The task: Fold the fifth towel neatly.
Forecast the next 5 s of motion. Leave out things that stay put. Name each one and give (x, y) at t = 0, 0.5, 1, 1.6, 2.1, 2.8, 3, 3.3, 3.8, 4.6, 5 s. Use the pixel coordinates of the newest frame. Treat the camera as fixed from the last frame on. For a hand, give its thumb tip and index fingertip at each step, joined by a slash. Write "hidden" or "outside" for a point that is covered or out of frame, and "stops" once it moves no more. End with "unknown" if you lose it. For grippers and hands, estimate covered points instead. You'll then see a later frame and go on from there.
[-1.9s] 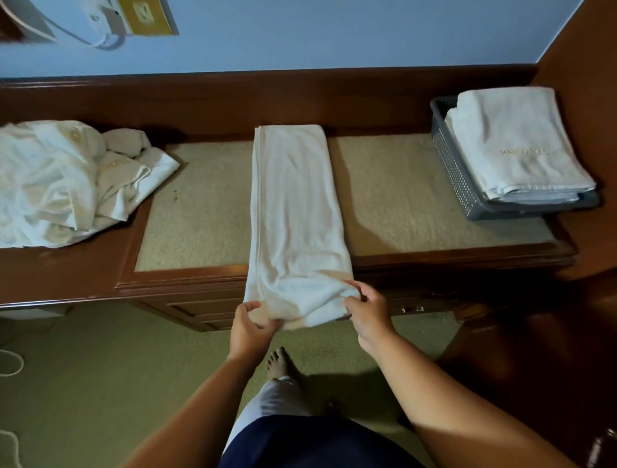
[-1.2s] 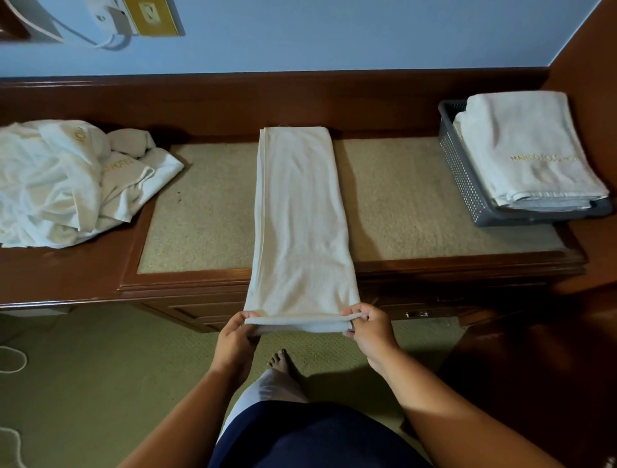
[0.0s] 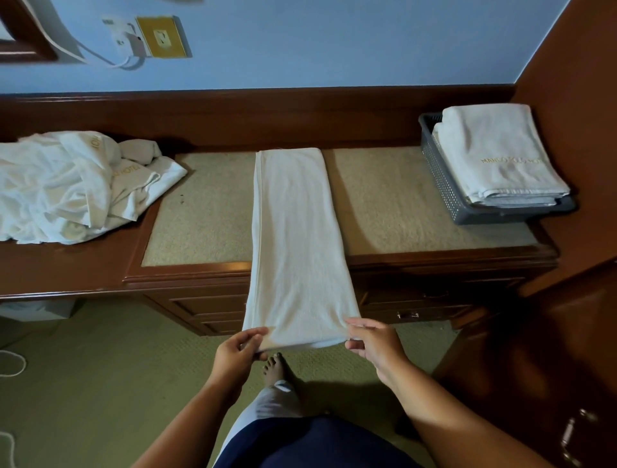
white hotel towel with gold lettering: (297, 241) (297, 248) (299, 243) (286, 189) (288, 170) (293, 191) (293, 190) (287, 154) (275, 178) (275, 183) (280, 207)
left hand: (259, 340)/(268, 335) (259, 343)/(267, 344) (267, 336)/(265, 324) (251, 189)/(251, 183) (252, 145)/(255, 149) (263, 153)/(257, 159) (268, 154)/(256, 158) (267, 113)/(260, 129) (241, 226)/(248, 212) (247, 209)/(246, 220) (245, 247)/(242, 253)
right hand: (349, 331)/(346, 323) (351, 342)/(352, 340) (364, 322)/(354, 310) (345, 187)/(346, 176) (332, 148)/(332, 146) (316, 153)/(321, 159) (313, 151)/(322, 153) (304, 122)/(311, 118) (319, 222)/(311, 209) (306, 210)/(308, 217) (313, 240)/(319, 250)

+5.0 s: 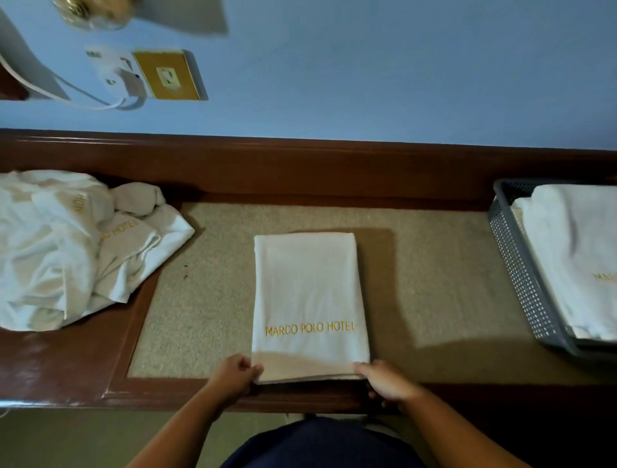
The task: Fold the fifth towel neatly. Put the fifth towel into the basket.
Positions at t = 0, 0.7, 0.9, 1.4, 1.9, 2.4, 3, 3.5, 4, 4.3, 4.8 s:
white hotel towel with gold lettering: (308, 305) (308, 304) (308, 302) (311, 320) (311, 328) (309, 310) (354, 289) outside (566, 252) (564, 263) (564, 251)
left hand: (261, 366)/(257, 372) (270, 341)/(243, 312) (292, 353)/(277, 317) (285, 272)/(270, 250) (274, 235)/(256, 223) (286, 318)/(276, 325) (326, 275)/(336, 283) outside outside outside outside
right hand: (352, 364)/(358, 373) (347, 347)/(361, 313) (332, 345)/(344, 312) (335, 266)/(348, 247) (349, 233)/(363, 224) (327, 321)/(353, 330) (419, 266)/(412, 278) outside outside outside outside

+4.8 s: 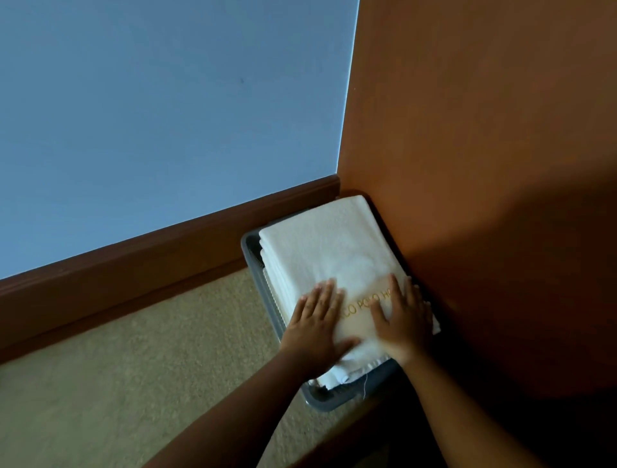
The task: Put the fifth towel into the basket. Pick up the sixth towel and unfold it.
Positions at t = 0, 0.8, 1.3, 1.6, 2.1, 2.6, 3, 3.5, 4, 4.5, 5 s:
white hotel towel with gold lettering: (335, 272) (340, 279) (345, 253) stops
left hand: (360, 336)/(341, 286) (324, 305)/(313, 263) (150, 453)/(164, 395) outside/(16, 462) outside outside outside outside outside unknown
right hand: (374, 302)/(389, 279) (363, 316)/(385, 285) (242, 415)/(263, 372) outside/(99, 458) outside outside outside outside unknown

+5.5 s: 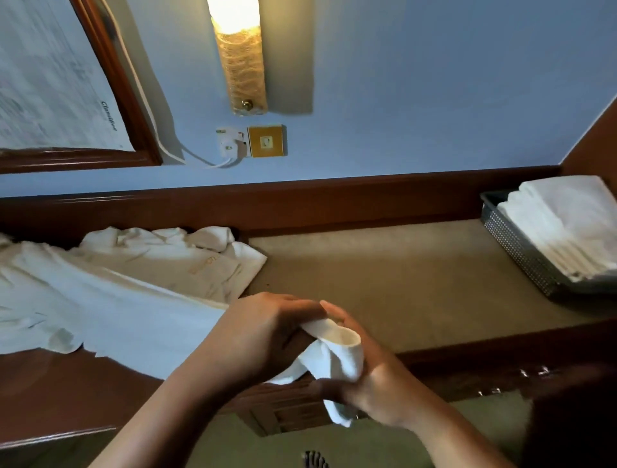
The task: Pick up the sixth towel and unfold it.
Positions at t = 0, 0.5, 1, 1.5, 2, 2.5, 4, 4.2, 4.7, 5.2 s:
white hotel towel with gold lettering: (178, 328) (198, 354) (474, 435) outside outside outside outside outside outside outside
left hand: (318, 332)/(329, 321) (287, 370)/(282, 371) (525, 415)/(505, 422) outside outside outside outside outside outside outside
right hand: (311, 386)/(320, 305) (382, 375)/(388, 383) outside outside outside outside outside outside outside outside

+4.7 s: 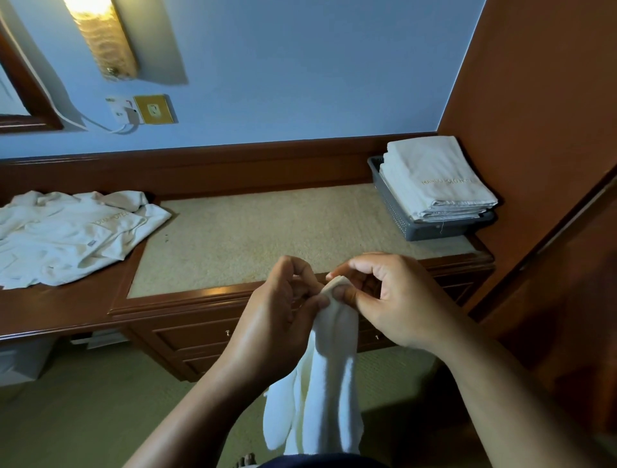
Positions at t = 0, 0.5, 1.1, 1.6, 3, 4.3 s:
white hotel towel with gold lettering: (323, 381) (300, 371) (309, 374) (316, 379) (278, 363) (274, 380)
left hand: (322, 297)/(316, 288) (310, 299)/(304, 300) (301, 306)/(305, 313) (317, 351)/(308, 360) (134, 341)/(142, 343) (241, 313)/(245, 309)
right hand: (333, 289)/(327, 280) (323, 287)/(320, 290) (326, 283)/(322, 283) (347, 270)/(345, 272) (435, 291)/(429, 291) (309, 348)/(319, 332)

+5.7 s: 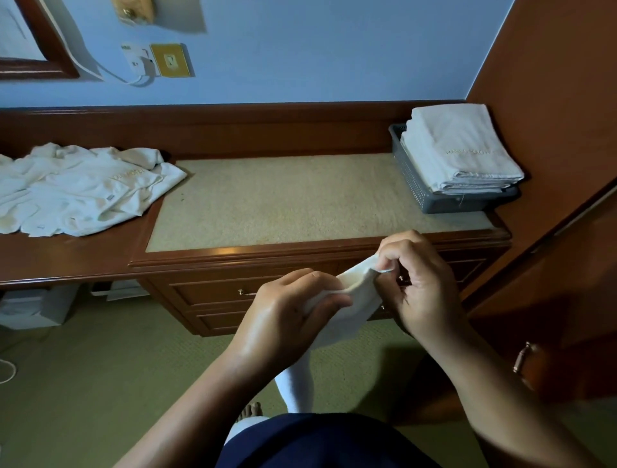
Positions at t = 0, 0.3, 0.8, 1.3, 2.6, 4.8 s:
white hotel towel with gold lettering: (323, 328) (308, 333) (305, 353) (319, 323) (270, 334) (272, 218)
left hand: (344, 296)/(341, 289) (328, 279)/(318, 276) (327, 304)/(324, 290) (316, 296)/(305, 304) (90, 350)/(80, 355) unknown
right hand: (384, 263)/(379, 263) (375, 278)/(370, 277) (354, 277)/(360, 280) (364, 241)/(370, 252) (429, 266)/(420, 265) (352, 152)/(352, 154)

